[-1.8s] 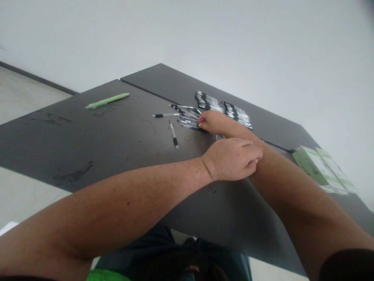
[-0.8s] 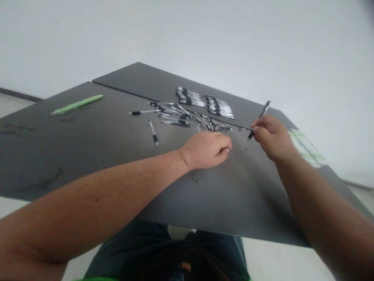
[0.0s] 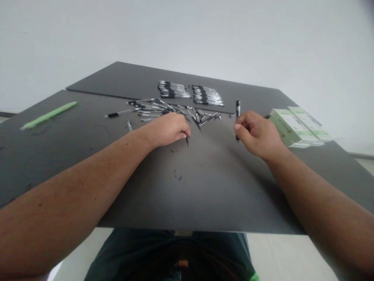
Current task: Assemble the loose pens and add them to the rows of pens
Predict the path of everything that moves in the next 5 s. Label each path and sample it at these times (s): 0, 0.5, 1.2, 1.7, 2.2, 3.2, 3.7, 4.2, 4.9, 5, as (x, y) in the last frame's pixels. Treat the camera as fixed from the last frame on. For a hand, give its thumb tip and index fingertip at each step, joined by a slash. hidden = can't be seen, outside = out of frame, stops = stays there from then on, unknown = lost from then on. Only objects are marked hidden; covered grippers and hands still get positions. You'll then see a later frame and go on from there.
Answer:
clear pen barrel with black grip: (238, 120) (230, 126) (235, 131) (225, 138) (224, 141) (221, 141) (222, 133) (246, 116) (244, 116) (243, 113)
thin ink refill: (186, 136) (188, 131) (193, 120) (190, 121) (189, 111) (193, 115) hidden hidden hidden hidden
left hand: (184, 135)/(188, 138) (192, 124)/(199, 121) (196, 120)/(194, 116) (190, 108)/(186, 108) (188, 97)/(179, 102) (195, 108)/(189, 111) (190, 126)/(197, 117) (187, 122)/(189, 119) (216, 117)/(215, 118) (216, 116)/(218, 117)
right hand: (233, 128)/(238, 129) (228, 133)/(231, 136) (225, 134)/(220, 127) (218, 143)/(216, 142) (219, 144)/(220, 141) (216, 145)/(219, 140) (216, 136)/(218, 127) (239, 117)/(244, 112) (240, 117)/(241, 112) (239, 117)/(240, 111)

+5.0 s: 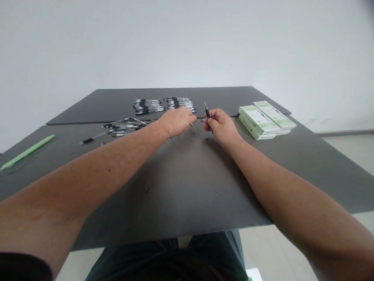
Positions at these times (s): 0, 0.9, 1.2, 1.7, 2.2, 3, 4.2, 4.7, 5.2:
clear pen barrel with black grip: (209, 118) (205, 120) (196, 128) (191, 142) (190, 143) stops
small silver pen tip: hidden hidden (166, 127) (163, 135) (165, 136) (173, 142) stops
left hand: (188, 124)/(192, 124) (183, 120)/(185, 120) (167, 129)/(168, 126) (167, 136)/(164, 135) (167, 137)/(164, 135) (173, 143)/(171, 143) (172, 145)/(172, 147) stops
right hand: (206, 122)/(206, 117) (204, 124)/(202, 119) (196, 132)/(194, 129) (188, 144)/(187, 143) (189, 145)/(185, 145) (186, 145)/(180, 145) (187, 146)/(185, 147) (186, 147)/(187, 147) (186, 148)/(188, 149)

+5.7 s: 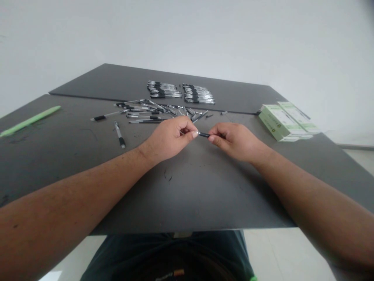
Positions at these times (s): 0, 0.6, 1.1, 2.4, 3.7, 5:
clear pen barrel with black grip: (213, 137) (213, 138) (218, 126) (218, 122) (215, 133) (212, 133)
clear pen cap with black clip: hidden hidden hidden (189, 113) (193, 130) (194, 129)
left hand: (195, 133)/(194, 136) (195, 135)/(195, 137) (176, 121)/(180, 118) (184, 114)/(188, 111) (187, 131)/(193, 128) (194, 129)/(191, 134)
right hand: (208, 139)/(209, 140) (210, 140)/(210, 142) (216, 128)/(217, 130) (216, 123)/(215, 124) (214, 136)/(211, 136) (212, 135)/(209, 135)

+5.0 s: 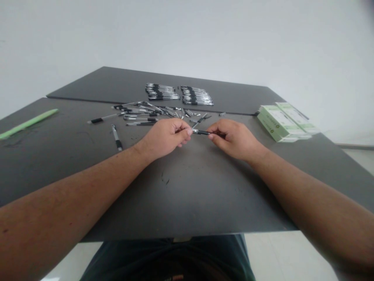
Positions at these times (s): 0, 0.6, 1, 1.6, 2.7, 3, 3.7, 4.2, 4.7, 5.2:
clear pen barrel with black grip: (210, 134) (210, 134) (210, 134) (210, 135) (210, 135) (221, 121) (169, 100) (165, 100) hidden hidden
left hand: (192, 131)/(189, 136) (190, 132)/(191, 136) (190, 133)/(190, 138) (190, 133)/(189, 138) (190, 133)/(189, 138) (188, 136)/(189, 140) (194, 140)/(195, 145) stops
right hand: (211, 137)/(208, 137) (211, 136)/(208, 137) (211, 137)/(208, 137) (211, 137)/(208, 138) (210, 138)/(207, 139) (222, 124)/(220, 124) (172, 103)/(169, 103) (171, 101)/(171, 102) (160, 101)/(159, 102) (159, 110)/(154, 110)

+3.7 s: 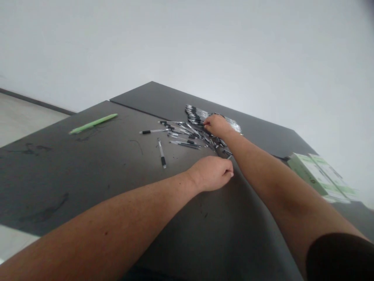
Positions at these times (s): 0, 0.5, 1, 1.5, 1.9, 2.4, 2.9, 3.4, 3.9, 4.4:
clear pen barrel with black grip: hidden hidden hidden hidden hidden (190, 130) (209, 144) (239, 165) (236, 180) (236, 177)
left hand: (231, 173)/(229, 177) (232, 174)/(229, 178) (232, 174)/(229, 178) (231, 174)/(230, 178) (232, 175)/(230, 178) (231, 175)/(230, 179) (232, 174)/(231, 179) (233, 163)/(240, 158) (230, 178)/(228, 177) (225, 166)/(224, 168)
right hand: (206, 127)/(203, 126) (206, 124)/(204, 125) (199, 124)/(197, 124) (195, 131)/(190, 130) (195, 133)/(191, 132) (196, 135)/(191, 131) unknown

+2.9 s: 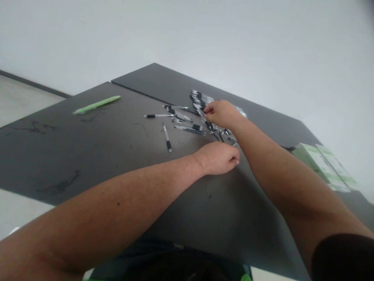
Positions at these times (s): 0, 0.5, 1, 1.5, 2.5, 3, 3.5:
clear pen barrel with black grip: (214, 130) (244, 152) (239, 166) (238, 164) (283, 134) (264, 160) (252, 162)
thin ink refill: hidden hidden hidden (237, 156) (229, 144) (231, 134) (229, 131)
left hand: (235, 160)/(234, 165) (238, 149)/(246, 145) (233, 164)/(231, 163) (229, 152)/(227, 154) (227, 143)/(225, 144) (237, 145)/(231, 140) (238, 136)/(230, 134)

